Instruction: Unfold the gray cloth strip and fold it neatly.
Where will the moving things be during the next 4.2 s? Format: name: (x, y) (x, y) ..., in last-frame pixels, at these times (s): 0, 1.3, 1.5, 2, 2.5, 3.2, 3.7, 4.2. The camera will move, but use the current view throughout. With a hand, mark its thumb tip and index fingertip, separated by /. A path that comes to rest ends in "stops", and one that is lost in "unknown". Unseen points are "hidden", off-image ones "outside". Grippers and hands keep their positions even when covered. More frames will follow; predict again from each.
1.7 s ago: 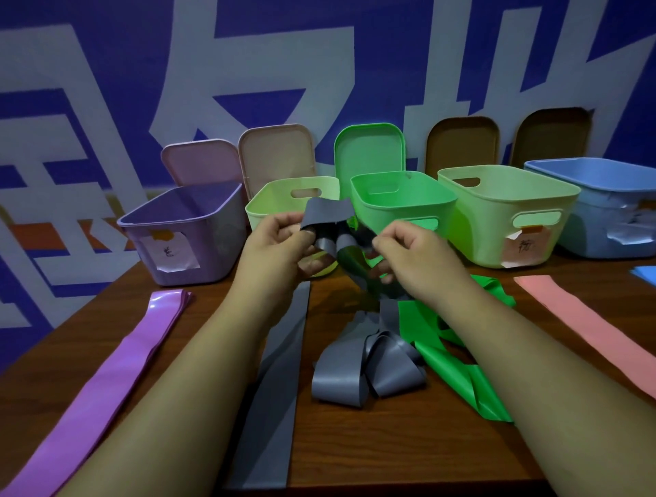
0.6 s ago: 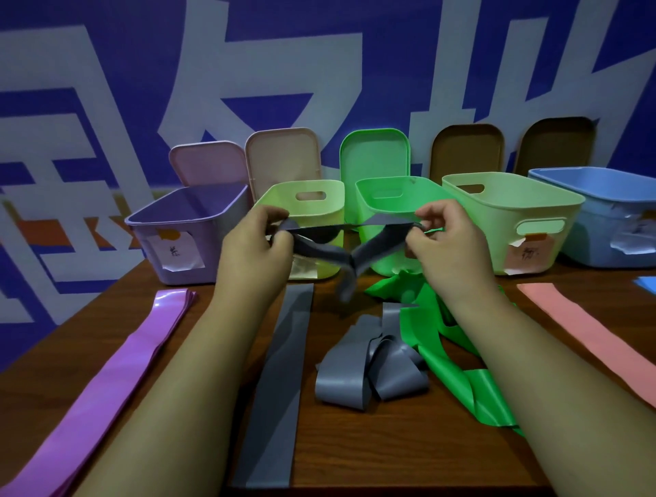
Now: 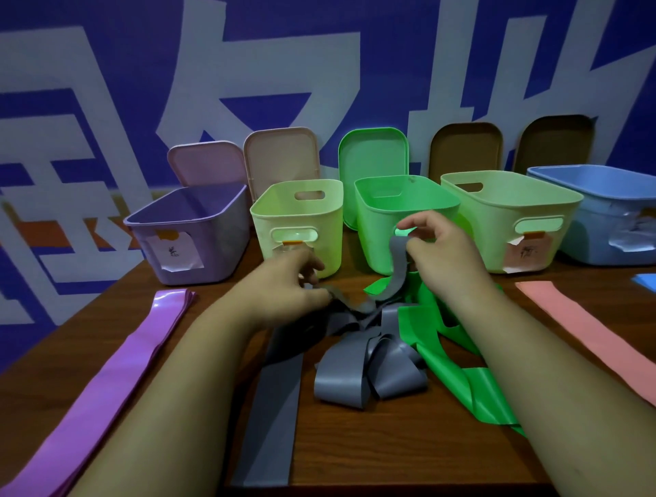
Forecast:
gray cloth strip: (354, 310) (341, 253) (331, 239) (281, 212) (268, 275) (278, 354) (282, 363) (282, 368)
left hand: (330, 291)/(328, 265) (315, 173)/(321, 160) (297, 121)/(304, 109) (239, 82)/(243, 81) (260, 371)/(263, 344) (266, 440)/(257, 392) (270, 443)/(257, 385) (270, 445)/(253, 389)
right hand: (410, 241)/(397, 227) (367, 237)/(350, 220) (351, 188)/(325, 174) (285, 67)/(268, 72) (288, 144)/(284, 140) (292, 271)/(299, 263) (297, 281)/(304, 274) (296, 282)/(306, 279)

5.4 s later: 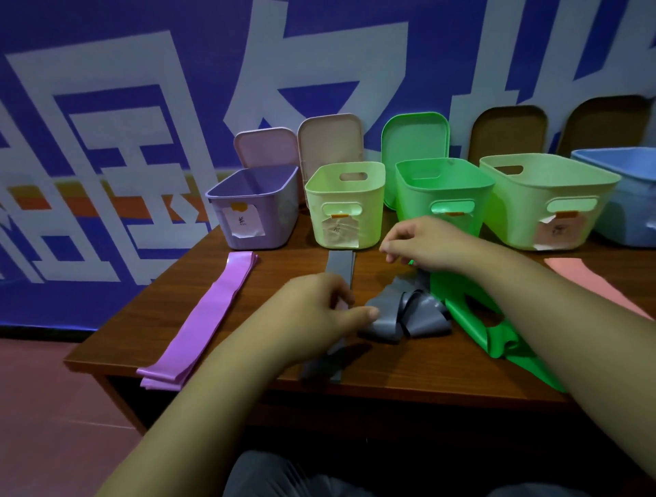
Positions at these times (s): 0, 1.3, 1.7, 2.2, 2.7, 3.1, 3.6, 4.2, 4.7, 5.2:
gray cloth strip: (387, 310) (402, 241) (408, 248) (410, 241) (414, 236) (409, 210) (362, 220) (330, 295) (328, 306) (329, 306)
left hand: (378, 310)/(353, 304) (413, 204)/(404, 200) (411, 227)/(413, 213) (414, 234)/(423, 201) (415, 233)/(417, 220) (403, 229)/(412, 223) (344, 262)/(353, 262) (318, 337)/(314, 319) (320, 343)/(310, 315) (324, 348)/(312, 313)
right hand: (381, 244)/(380, 251) (425, 206)/(416, 217) (432, 204)/(423, 209) (441, 197)/(423, 205) (447, 196)/(448, 195) (446, 146)/(440, 149) (406, 126)/(406, 128) (352, 231)/(353, 225) (343, 237)/(343, 234) (342, 237)/(346, 236)

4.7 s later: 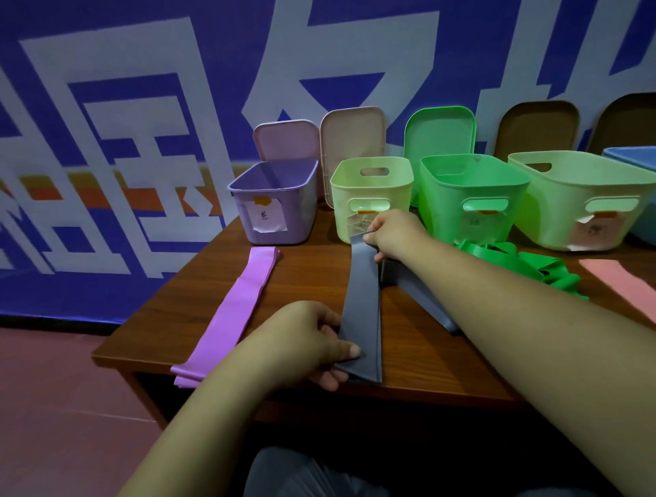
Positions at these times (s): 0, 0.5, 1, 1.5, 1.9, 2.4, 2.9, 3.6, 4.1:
gray cloth strip: (418, 292) (418, 292) (418, 292) (418, 292) (431, 298) (445, 221) (459, 154) (448, 166) (420, 171)
left hand: (356, 346)/(341, 316) (360, 351)/(343, 314) (365, 353)/(339, 314) (395, 276)/(385, 280) (391, 270)/(391, 261) (407, 165)/(410, 160) (443, 58)/(446, 49) (429, 44)/(438, 32) (411, 105)/(415, 108)
right hand: (369, 236)/(368, 233) (367, 236)/(370, 234) (370, 244)/(377, 244) (412, 230)/(413, 238) (441, 252)/(438, 258) (451, 234)/(450, 254) (472, 175)/(457, 187) (491, 44)/(450, 71) (447, 55)/(429, 65)

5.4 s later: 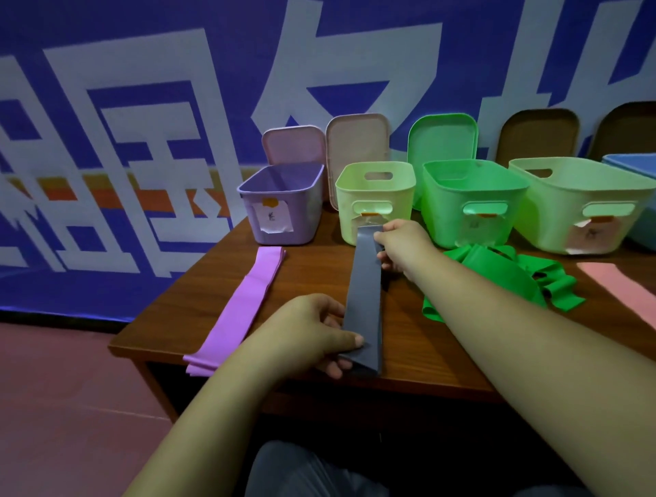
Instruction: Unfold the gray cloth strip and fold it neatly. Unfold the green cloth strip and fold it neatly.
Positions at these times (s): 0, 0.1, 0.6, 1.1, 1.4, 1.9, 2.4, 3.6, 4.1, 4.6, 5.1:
gray cloth strip: (364, 297) (364, 299) (366, 305) (366, 308) (364, 312) (353, 325) stops
green cloth strip: (482, 282) (482, 282) (482, 282) (482, 282) (482, 282) (482, 282) (482, 282) (482, 282) (535, 329) (534, 327) (518, 318)
bunch of green cloth strips: (528, 275) (528, 275) (528, 275) (528, 275) (528, 275) (528, 275) (512, 261) (443, 227) (405, 253) (404, 274) (404, 274)
left hand: (362, 339)/(350, 311) (363, 341)/(349, 313) (369, 341)/(350, 315) (367, 350)/(349, 316) (369, 347)/(346, 316) (464, 329)/(446, 267) (490, 288)/(500, 235) (433, 209)/(436, 199) (401, 259)/(404, 224) (434, 295)/(439, 284) (414, 282)/(412, 274)
right hand: (379, 237)/(381, 228) (378, 240)/(380, 231) (379, 246)/(380, 241) (377, 250)/(377, 245) (381, 253)/(382, 257) (493, 232)/(492, 234) (504, 275)/(514, 254) (498, 285)/(494, 282) (486, 321)/(492, 319) (473, 320)/(480, 316) (473, 300)/(470, 298)

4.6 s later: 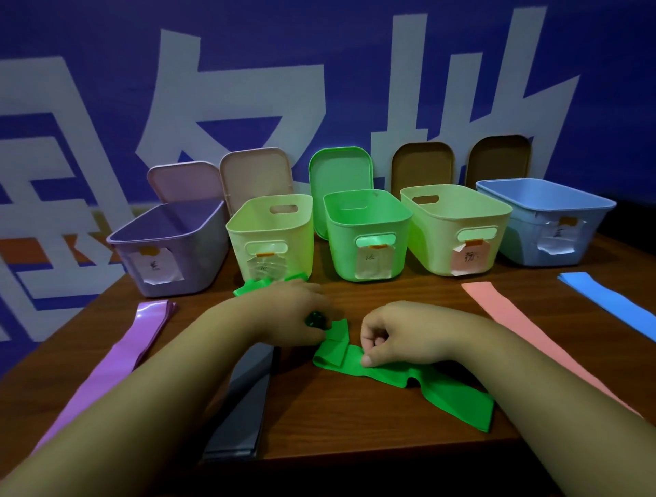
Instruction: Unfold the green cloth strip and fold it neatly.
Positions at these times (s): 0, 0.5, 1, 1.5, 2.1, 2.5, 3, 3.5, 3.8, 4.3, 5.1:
green cloth strip: (402, 373) (391, 366) (367, 305) (366, 295) (359, 303) (356, 301) (354, 298) (355, 295) (356, 295) (384, 250) (399, 343)
left hand: (327, 337)/(333, 323) (306, 326)/(302, 318) (326, 279)/(339, 251) (320, 254)/(326, 255) (325, 259)/(327, 252) (319, 264)/(333, 244) (322, 243)/(326, 236) (331, 239)/(334, 232) (339, 255)/(342, 238) (376, 256)/(375, 262) (402, 377)/(408, 366)
right hand: (361, 362)/(368, 356) (358, 342)/(355, 340) (350, 269)/(346, 258) (349, 254)/(346, 259) (344, 254)/(337, 270) (343, 256)/(347, 271) (345, 258)/(346, 265) (346, 250)/(341, 247) (354, 248)/(348, 241) (395, 164)/(387, 162) (378, 254)/(381, 261)

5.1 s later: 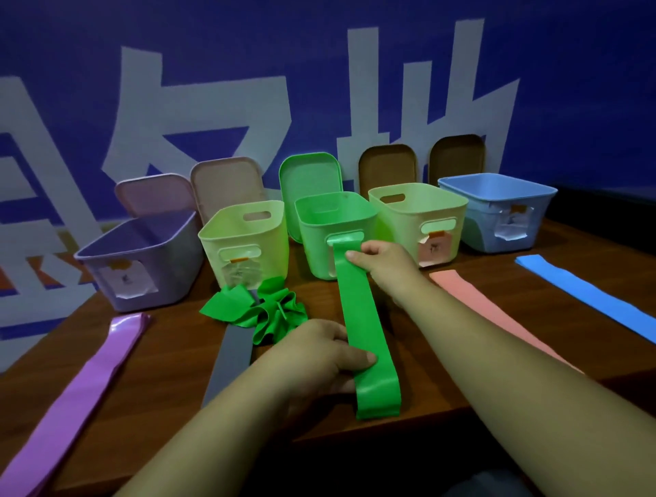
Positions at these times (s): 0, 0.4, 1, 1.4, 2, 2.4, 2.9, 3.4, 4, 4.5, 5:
green cloth strip: (364, 328) (362, 339) (358, 351) stops
green cloth strip: hidden hidden hidden hidden (279, 319) (299, 294) (307, 292) (314, 286) (316, 290) (314, 288) (312, 278)
bunch of green cloth strips: (261, 309) (261, 309) (261, 309) (261, 309) (268, 326) stops
left hand: (373, 362)/(379, 352) (385, 376)/(365, 369) (406, 445)/(392, 401) (410, 433)/(398, 413) (286, 297)/(294, 293) (294, 268)/(303, 261) (296, 276)/(304, 265) (302, 273)/(306, 270) (303, 270)/(303, 270) (298, 270)/(296, 274) (254, 254)/(270, 255)
right hand: (347, 253)/(351, 259) (344, 270)/(350, 265) (359, 274)/(356, 271) (355, 277)/(350, 278) (340, 290)/(338, 293) (314, 277)/(316, 279) (327, 272)/(325, 279) (334, 263)/(330, 271) (328, 264)/(338, 271) (328, 271)/(337, 283) (364, 254)/(354, 264)

